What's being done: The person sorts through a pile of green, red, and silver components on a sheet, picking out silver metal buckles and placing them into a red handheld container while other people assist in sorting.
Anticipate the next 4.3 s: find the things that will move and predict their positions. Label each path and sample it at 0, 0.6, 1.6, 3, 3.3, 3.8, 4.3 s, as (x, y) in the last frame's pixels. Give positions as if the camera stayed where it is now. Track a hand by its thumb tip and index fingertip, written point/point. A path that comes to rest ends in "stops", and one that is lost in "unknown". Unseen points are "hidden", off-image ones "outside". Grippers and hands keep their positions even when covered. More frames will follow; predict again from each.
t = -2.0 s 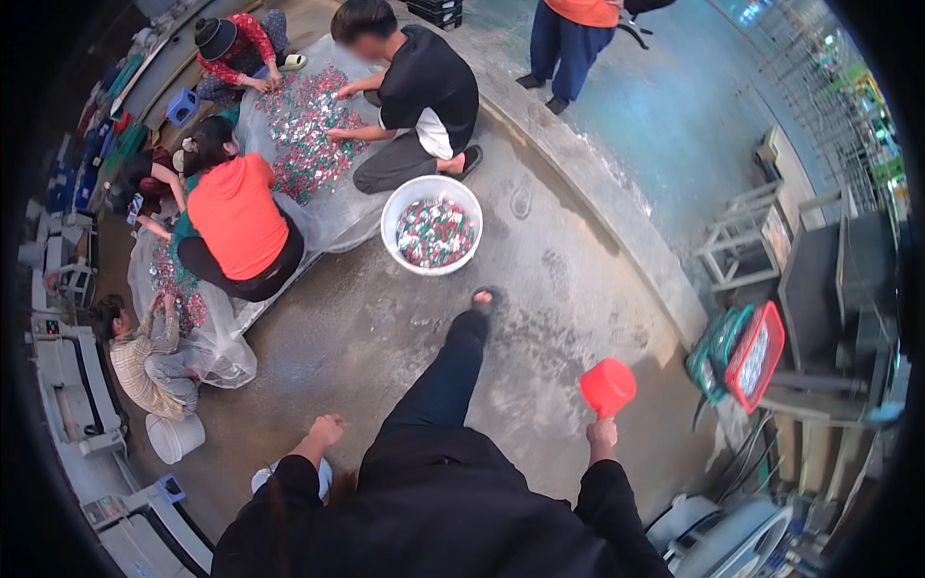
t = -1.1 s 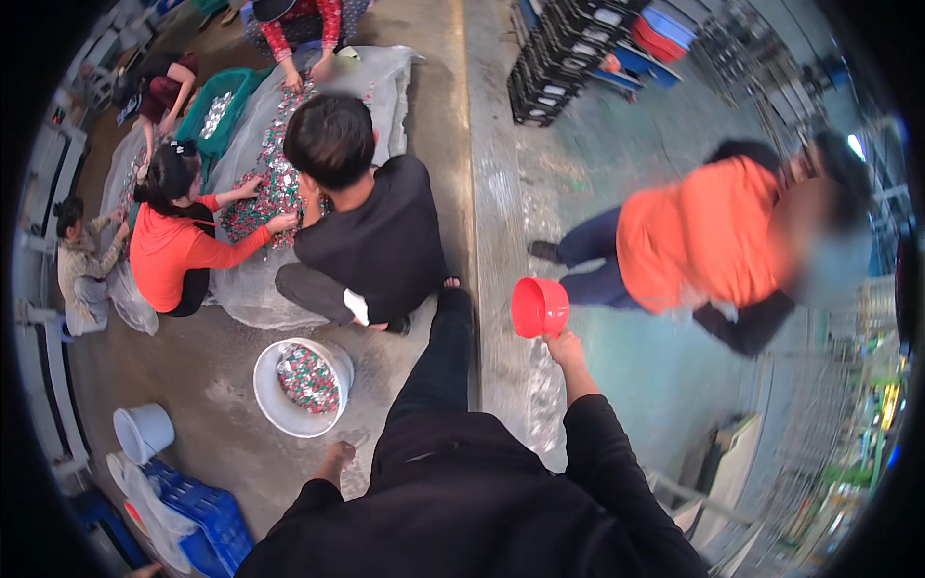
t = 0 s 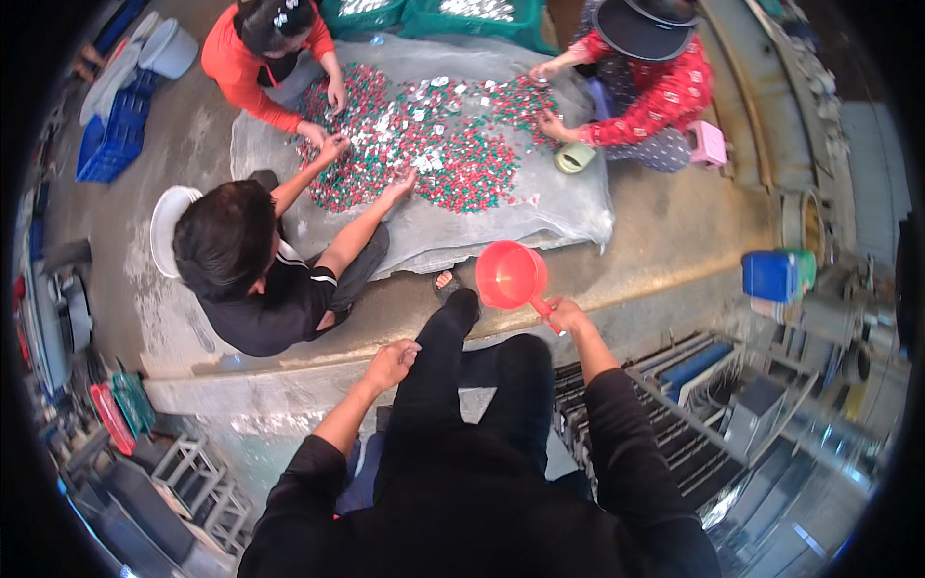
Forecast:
red plastic scoop: (512, 277) (431, 208) (442, 206) stops
left hand: (410, 353)/(415, 346) (434, 224)/(438, 217) (438, 150)/(428, 149) (421, 227)/(416, 228) (418, 174)/(411, 173) (426, 173)/(415, 176) (420, 167)/(419, 166)
right hand: (538, 318)/(544, 309) (456, 228)/(455, 220) (453, 144)/(454, 137) (432, 221)/(424, 214) (440, 166)/(433, 160) (445, 154)/(438, 157) (445, 164)/(444, 164)

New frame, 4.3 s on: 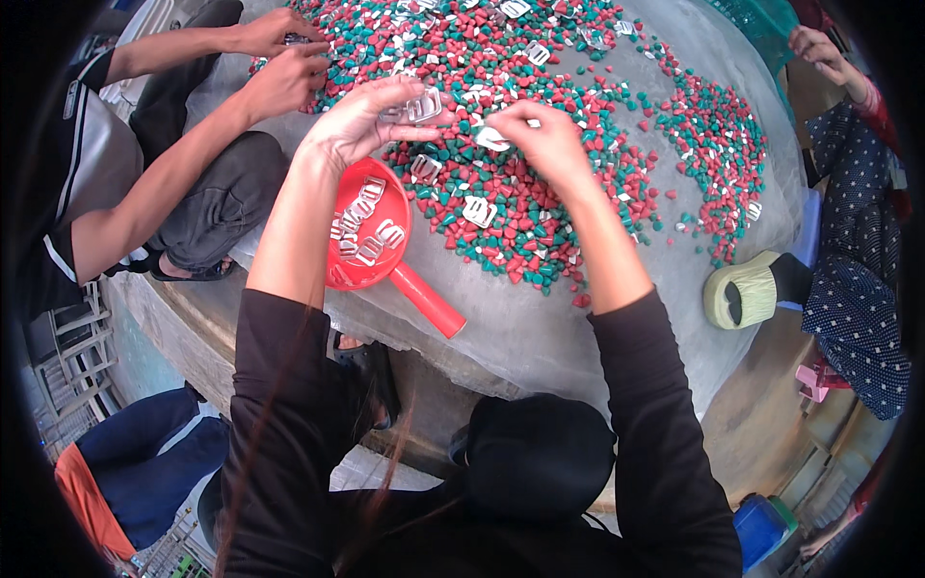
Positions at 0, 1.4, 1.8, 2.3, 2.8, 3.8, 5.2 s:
left hand: (423, 87)/(430, 89) (401, 85)/(363, 43) (464, 86)/(455, 41) (498, 104)/(492, 92) (442, 58)/(447, 52) (468, 93)/(459, 91) (544, 160)/(523, 135)
right hand: (495, 121)/(493, 123) (553, 45)/(568, 11) (510, 75)/(488, 45) (612, 132)/(600, 106) (551, 71)/(562, 71) (476, 75)/(495, 71) (502, 78)/(522, 69)

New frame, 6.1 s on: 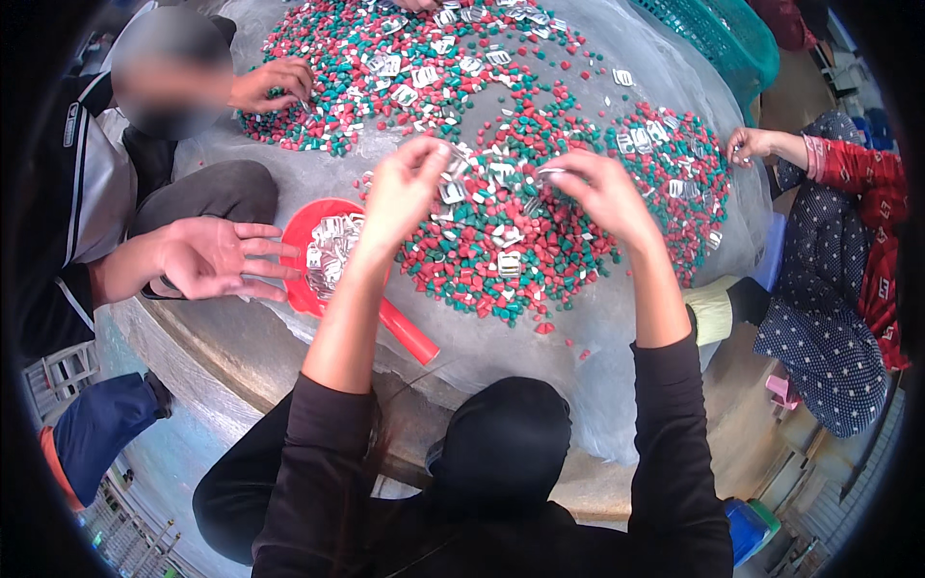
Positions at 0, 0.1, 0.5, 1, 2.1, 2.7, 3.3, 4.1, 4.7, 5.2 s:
red plastic scoop: (330, 260) (330, 260) (330, 260) (330, 260) (330, 260) (330, 260) (330, 260) (345, 255) (381, 279) (474, 348)
left hand: (445, 155)/(454, 152) (428, 144)/(441, 137) (450, 180)/(430, 155) (419, 142)/(418, 127) (510, 249)/(502, 226) (402, 188)/(401, 203) (309, 253)/(308, 243) (314, 253)/(305, 227) (318, 242)/(335, 245) (423, 130)/(431, 121)
right hand: (556, 176)/(547, 168) (590, 178)/(577, 164) (519, 211)/(542, 188) (506, 132)/(506, 126) (547, 241)/(544, 234) (457, 269)/(468, 267) (536, 194)/(533, 180) (393, 236)/(401, 195) (445, 275)/(441, 235) (534, 361)/(543, 315)

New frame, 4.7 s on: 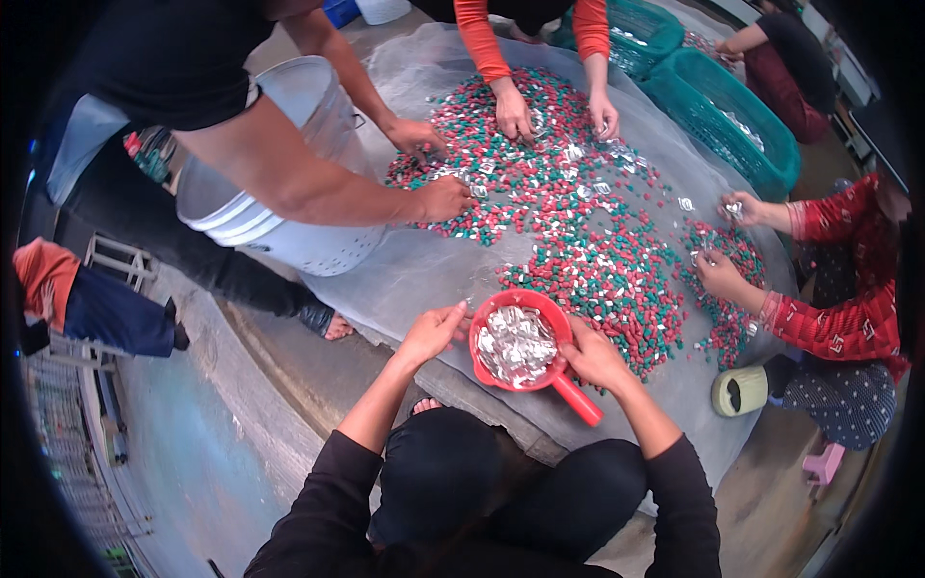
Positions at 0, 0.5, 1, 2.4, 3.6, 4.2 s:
red plastic scoop: (520, 342) (580, 404) stops
left hand: (465, 309)/(470, 316) (549, 239)/(554, 233) (594, 222)/(597, 209) (530, 213)/(537, 217) (576, 265)/(581, 260) (569, 196)/(564, 182)
right hand: (565, 347)/(562, 319) (621, 418)/(628, 385) (653, 446)/(658, 429) (594, 226)/(590, 221) (604, 404)/(610, 383) (622, 439)/(629, 416)

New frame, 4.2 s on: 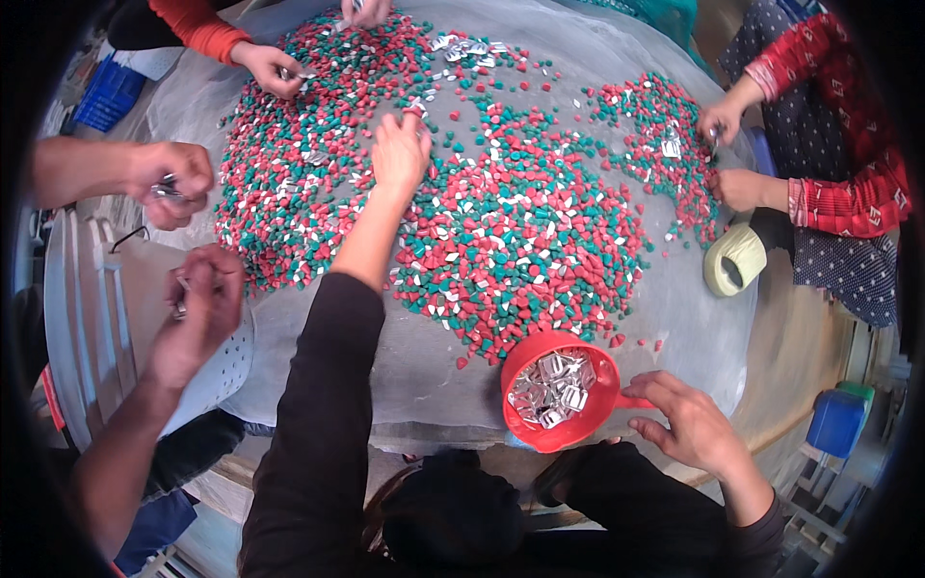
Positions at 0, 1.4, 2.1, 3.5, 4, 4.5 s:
red plastic scoop: (561, 390) (561, 390) (561, 390) (561, 390) (562, 386) (634, 421)
silver metal buckle: hidden (454, 163) (436, 194) hidden hidden hidden
left hand: (423, 134)/(409, 122) (459, 187)/(435, 162) (427, 184)/(431, 193) (546, 219)/(530, 182) (580, 237)/(575, 214) (556, 198)/(558, 183)
right hand: (638, 425)/(634, 393) (642, 438)/(639, 405) (644, 437)/(637, 407) (639, 423)/(638, 387) (604, 379)/(606, 370) (668, 415)/(662, 416)

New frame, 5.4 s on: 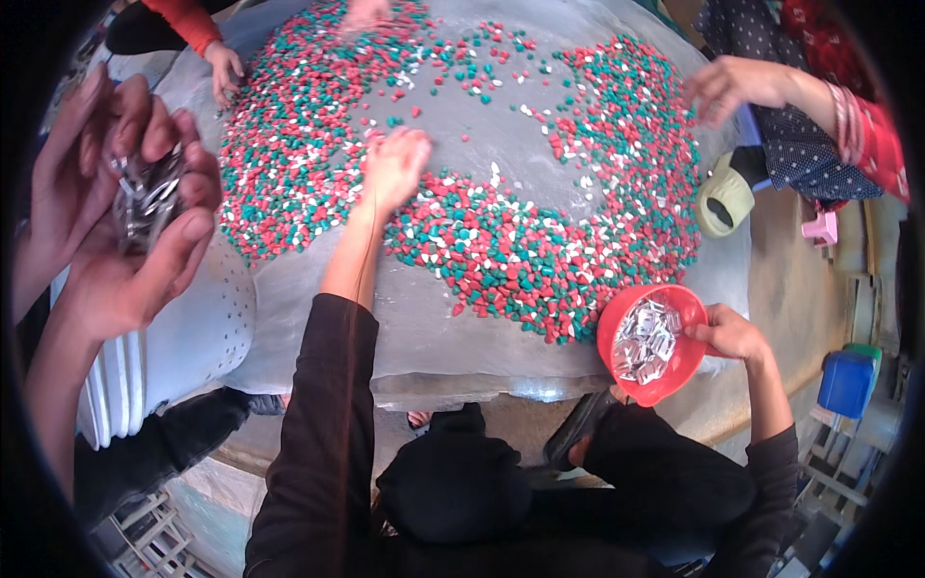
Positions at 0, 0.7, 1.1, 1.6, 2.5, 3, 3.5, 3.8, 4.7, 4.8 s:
red plastic scoop: (653, 342) (368, 203) (401, 240) (492, 149) outside outside (756, 293) (718, 292) (778, 331) (778, 331)
left hand: (440, 148)/(440, 140) (323, 280)/(319, 258) (305, 279)/(307, 263) (408, 148)/(428, 146) (504, 146)/(500, 121) (500, 135)/(496, 110) (490, 164)/(490, 141) (448, 218)/(456, 200) (461, 261)/(445, 241) (455, 269)/(441, 251)
right hand: (691, 334)/(686, 335) (442, 217)/(437, 217) (461, 254)/(453, 269) (572, 222)/(555, 221) outside outside (748, 360)/(739, 347) (709, 350)/(699, 343) outside outside

